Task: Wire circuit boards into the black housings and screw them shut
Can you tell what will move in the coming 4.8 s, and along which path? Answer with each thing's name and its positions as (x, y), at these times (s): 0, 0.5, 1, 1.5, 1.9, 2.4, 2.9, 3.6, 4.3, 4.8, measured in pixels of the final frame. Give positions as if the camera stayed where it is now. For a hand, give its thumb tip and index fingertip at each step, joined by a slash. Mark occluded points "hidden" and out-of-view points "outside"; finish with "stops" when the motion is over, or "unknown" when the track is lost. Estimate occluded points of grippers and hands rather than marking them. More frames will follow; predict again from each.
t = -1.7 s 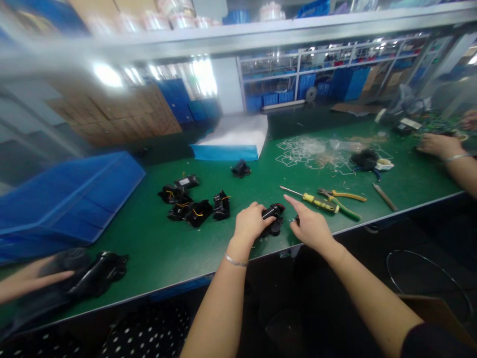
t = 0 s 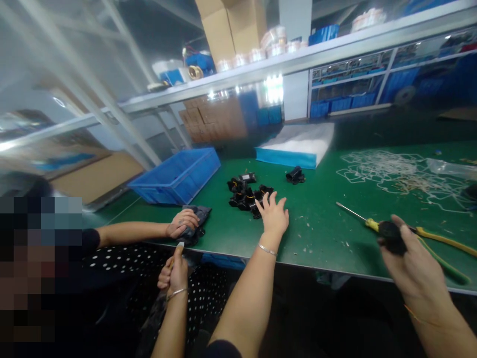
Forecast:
black plastic housing: (392, 237) (333, 217) (294, 203) (263, 193) stops
black plastic housing: (262, 200) (256, 199) (254, 205) (292, 211) (296, 186) stops
black plastic housing: outside outside outside outside outside outside outside (374, 203) (318, 216) hidden
circuit board in white frame with wires: outside outside outside outside outside hidden hidden (377, 225) (340, 225) (380, 217)
left hand: (286, 211)/(285, 200) (196, 250)/(202, 259) (198, 260)/(201, 255) (224, 247)/(229, 251) (292, 189)/(299, 183) (338, 228)/(343, 212) (330, 225)/(332, 217) (326, 215)/(324, 203) (334, 234)/(320, 209) unknown

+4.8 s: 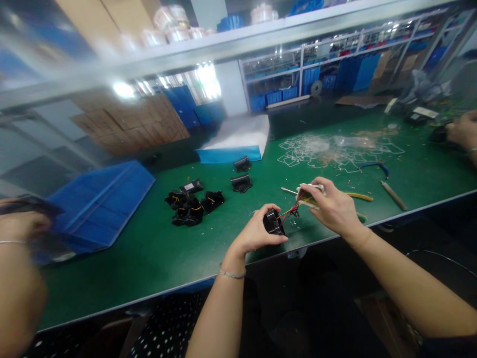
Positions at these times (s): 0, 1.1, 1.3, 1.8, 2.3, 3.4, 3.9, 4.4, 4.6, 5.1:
circuit board in white frame with wires: (309, 195) (291, 216) (294, 213) (297, 209) (292, 213) stops
green and yellow pliers: (359, 203) (359, 203) (359, 203) (359, 203) (359, 203) (342, 197) (288, 235) (280, 235) (280, 234) (282, 232)
right hand: (314, 203)/(303, 186) (288, 225)/(282, 209) (294, 221)/(284, 202) (298, 229)/(297, 220) (311, 212)/(314, 194) (345, 199)/(350, 189) (297, 236)/(289, 230) (287, 236)/(284, 233) (286, 234)/(284, 233) (286, 233)/(287, 235)

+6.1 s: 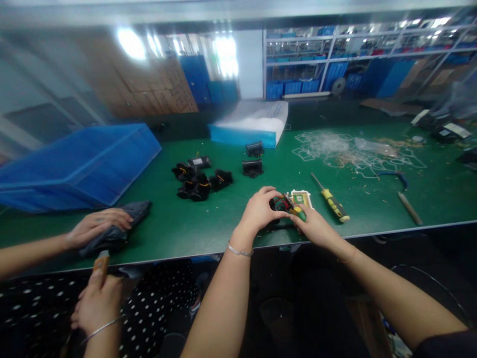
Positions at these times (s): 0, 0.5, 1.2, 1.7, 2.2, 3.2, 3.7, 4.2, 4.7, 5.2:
black plastic housing: (276, 207) (272, 206) (270, 204) (265, 203) (269, 200) (266, 199) (270, 197) stops
circuit board in white frame with wires: (300, 200) (300, 200) (301, 202) (303, 206) (315, 211) stops
green and yellow pliers: (295, 210) (300, 209) (363, 208) stops
left hand: (289, 216)/(283, 197) (286, 216)/(278, 200) (282, 218)/(271, 191) (270, 216)/(271, 194) (268, 212)/(274, 189) (272, 193)/(274, 191) (269, 190)/(271, 187) (273, 192)/(276, 187) (277, 188)/(277, 187) (272, 186)/(271, 182)
right hand: (290, 215)/(289, 206) (296, 215)/(296, 208) (305, 208)/(307, 188) (301, 206)/(294, 200) (276, 202)/(275, 189) (273, 200)/(273, 204) (279, 197)/(277, 199) (275, 199)/(279, 207) stops

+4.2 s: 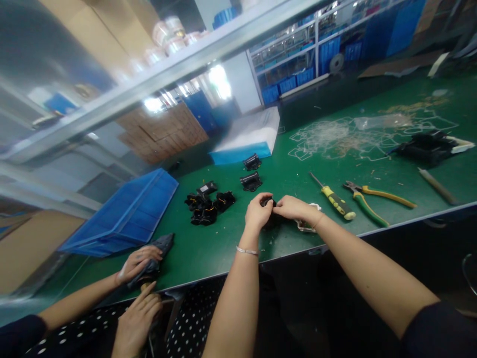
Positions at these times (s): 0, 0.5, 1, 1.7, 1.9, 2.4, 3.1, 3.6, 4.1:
black plastic housing: (268, 208) (268, 211) (269, 211) (265, 210) (260, 204) (256, 203) (258, 212) stops
circuit board in white frame with wires: (309, 217) (309, 217) (309, 217) (309, 217) (298, 224) (289, 207) (294, 214) (287, 215) (286, 219)
left hand: (270, 202)/(272, 196) (272, 198)/(273, 196) (267, 197)/(266, 193) (261, 197)/(261, 193) (255, 197)/(258, 192) (258, 200)/(260, 192) (258, 204)/(261, 200) stops
right hand: (273, 209)/(279, 216) (273, 205)/(278, 216) (269, 207)/(276, 218) (279, 201)/(272, 204) (276, 205)/(268, 205) (288, 196)/(281, 191) (266, 216)/(274, 222) (268, 209)/(269, 214) (269, 222)/(274, 226)

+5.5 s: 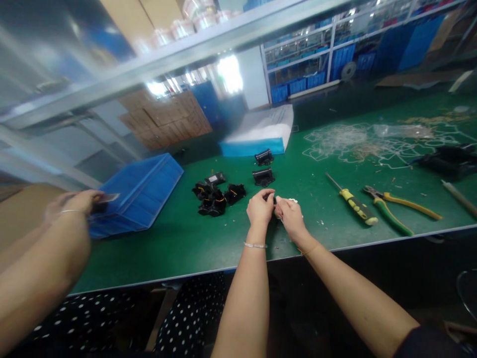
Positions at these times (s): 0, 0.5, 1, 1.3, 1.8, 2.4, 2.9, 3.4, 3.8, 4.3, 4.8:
black plastic housing: (271, 204) (275, 210) (268, 202) (268, 206) (263, 209) (263, 204) (268, 202) (281, 201) (286, 201) (287, 203) (285, 207)
circuit board in white frame with wires: (291, 205) (292, 209) (289, 238) (304, 227) (304, 221) (306, 224) (308, 225) (316, 228) (322, 221) (326, 221) (330, 218)
left hand: (274, 195)/(274, 193) (277, 196)/(279, 194) (270, 189)/(270, 188) (269, 185)/(274, 190) (252, 186)/(264, 190) (249, 184)/(261, 185) (252, 182)/(264, 182) (260, 179)/(276, 178) (266, 178)/(281, 178) (267, 178)/(282, 179) (281, 186)/(287, 192)
right hand: (280, 196)/(285, 212) (280, 206)/(283, 221) (300, 229)/(301, 247) (316, 196)/(312, 214) (325, 192)/(325, 208) (336, 191)/(334, 208) (337, 196)/(341, 214) (326, 218)/(324, 233) (330, 221)/(336, 236) (333, 210)/(335, 225) (333, 195)/(346, 205)

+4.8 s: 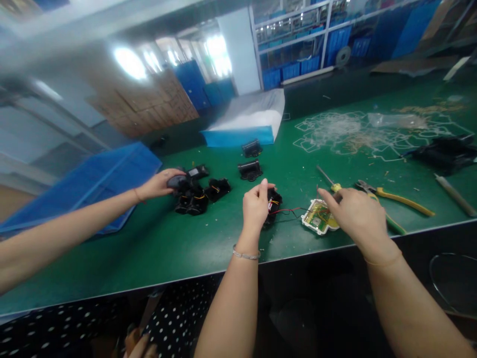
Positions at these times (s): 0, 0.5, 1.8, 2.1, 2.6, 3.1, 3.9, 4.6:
black plastic housing: (272, 206) (276, 210) (262, 203) (258, 201) (261, 212) (277, 220) (280, 229) (284, 226)
circuit board in white frame with wires: (319, 217) (319, 217) (307, 205) (306, 205) (311, 204) stops
left hand: (267, 182)/(275, 188) (279, 191)/(279, 192) (258, 184)/(260, 183) (248, 184)/(251, 181) (241, 185)/(248, 179) (249, 202)/(253, 190) (249, 213)/(255, 193) (260, 210)/(263, 192)
right hand: (325, 193)/(337, 203) (277, 222)/(280, 218) (313, 197)/(315, 195) (306, 198)/(310, 185) (293, 208)/(296, 179) (286, 212)/(287, 176) (281, 214)/(283, 177) (285, 214)/(283, 178)

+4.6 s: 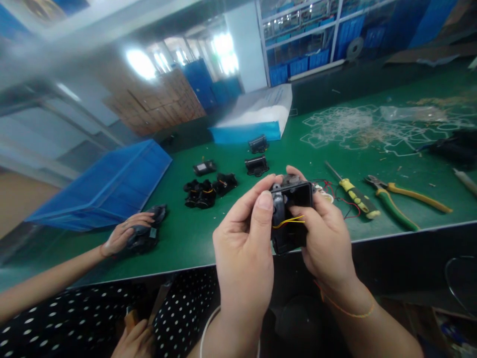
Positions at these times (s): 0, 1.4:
black plastic housing: (291, 214) (280, 209)
right hand: (292, 204)/(290, 169) (281, 210)/(278, 205)

